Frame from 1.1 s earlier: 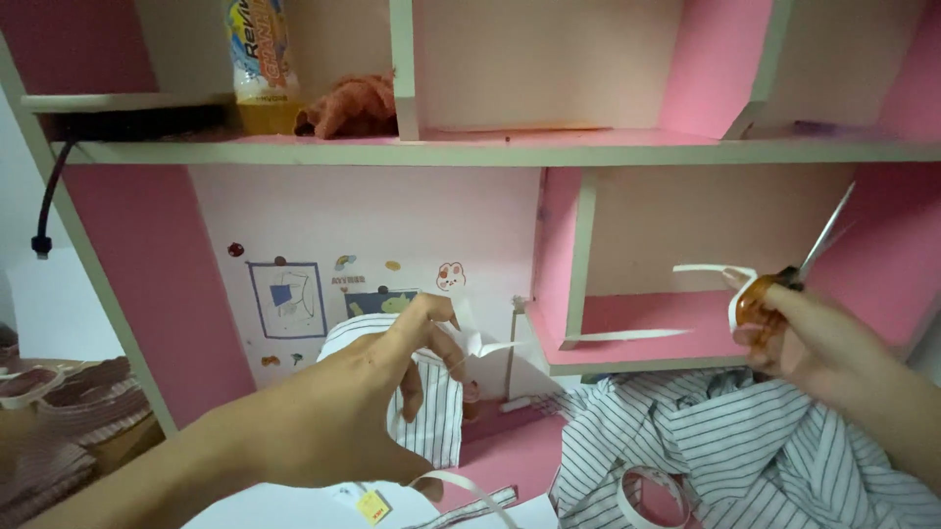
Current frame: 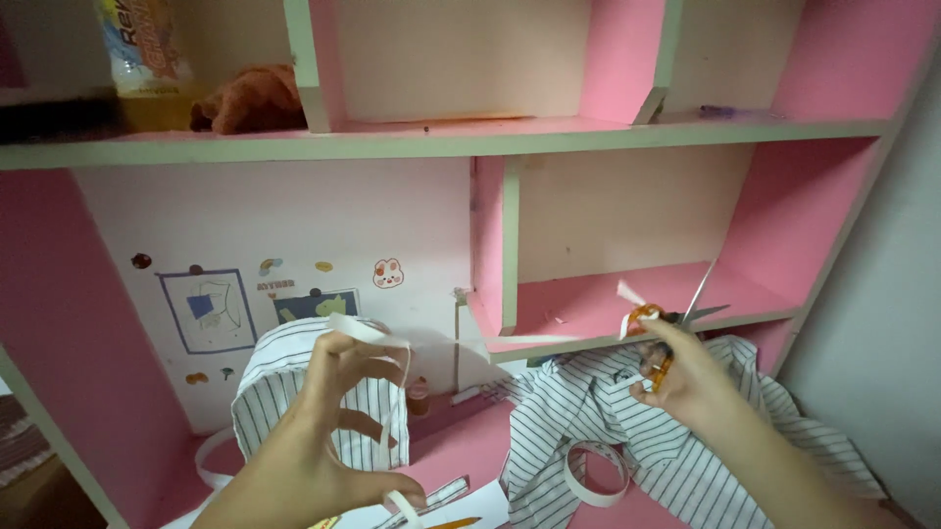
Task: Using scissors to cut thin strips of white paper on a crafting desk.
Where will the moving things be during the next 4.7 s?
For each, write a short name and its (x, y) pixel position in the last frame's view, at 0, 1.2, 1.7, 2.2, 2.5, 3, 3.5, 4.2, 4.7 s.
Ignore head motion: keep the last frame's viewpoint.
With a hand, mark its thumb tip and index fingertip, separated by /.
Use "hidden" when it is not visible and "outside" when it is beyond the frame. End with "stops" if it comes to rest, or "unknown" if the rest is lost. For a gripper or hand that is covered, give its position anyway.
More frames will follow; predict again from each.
orange-handled scissors: (676, 326) (667, 348) (660, 422) (697, 475) (617, 452) (550, 421) (528, 444) (489, 448) (490, 435)
long white paper tape strip: (441, 339) (398, 344) (367, 369) (300, 347) (343, 348) (390, 371) (416, 371) (440, 359) (458, 369)
thin curled white paper strip: (407, 511) (261, 473) (165, 440) (183, 445) (314, 498) (374, 499) (416, 511) (455, 473) (463, 508)
left hand: (429, 493)/(385, 350) (318, 439)/(296, 337) (255, 375)/(243, 322) (271, 414)/(272, 330) (317, 484)/(328, 350) (352, 482)/(350, 321) (375, 498)/(378, 328) (440, 474)/(415, 337) (448, 511)/(441, 386)
right hand: (638, 317)/(636, 322) (611, 378)/(648, 345) (617, 449)/(664, 407) (628, 432)/(685, 447) (558, 430)/(564, 389) (561, 483)/(529, 420) (563, 519)/(495, 442) (486, 480)/(472, 427) (483, 475)/(471, 413)

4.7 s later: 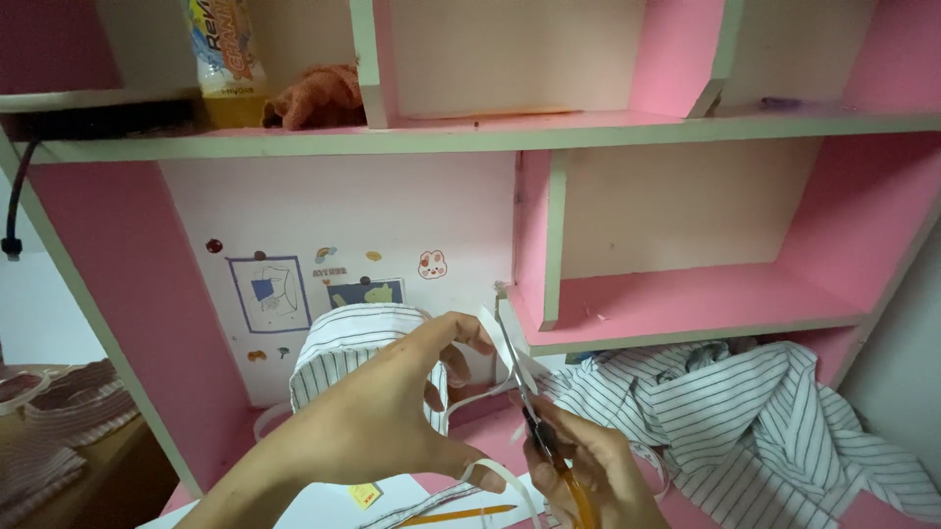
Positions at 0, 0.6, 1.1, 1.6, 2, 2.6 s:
long white paper tape strip: (507, 357) (512, 361) (516, 362) (524, 369) stops
left hand: (501, 485)/(494, 371) (503, 489)/(495, 368) (501, 502)/(490, 377) (486, 469)/(484, 365) (499, 457)/(483, 372) (504, 470)/(492, 366)
right hand: (529, 460)/(517, 401) (531, 466)/(523, 402) (529, 463)/(523, 399) (526, 472)/(530, 398) (524, 475)/(530, 400) (540, 479)/(537, 412)

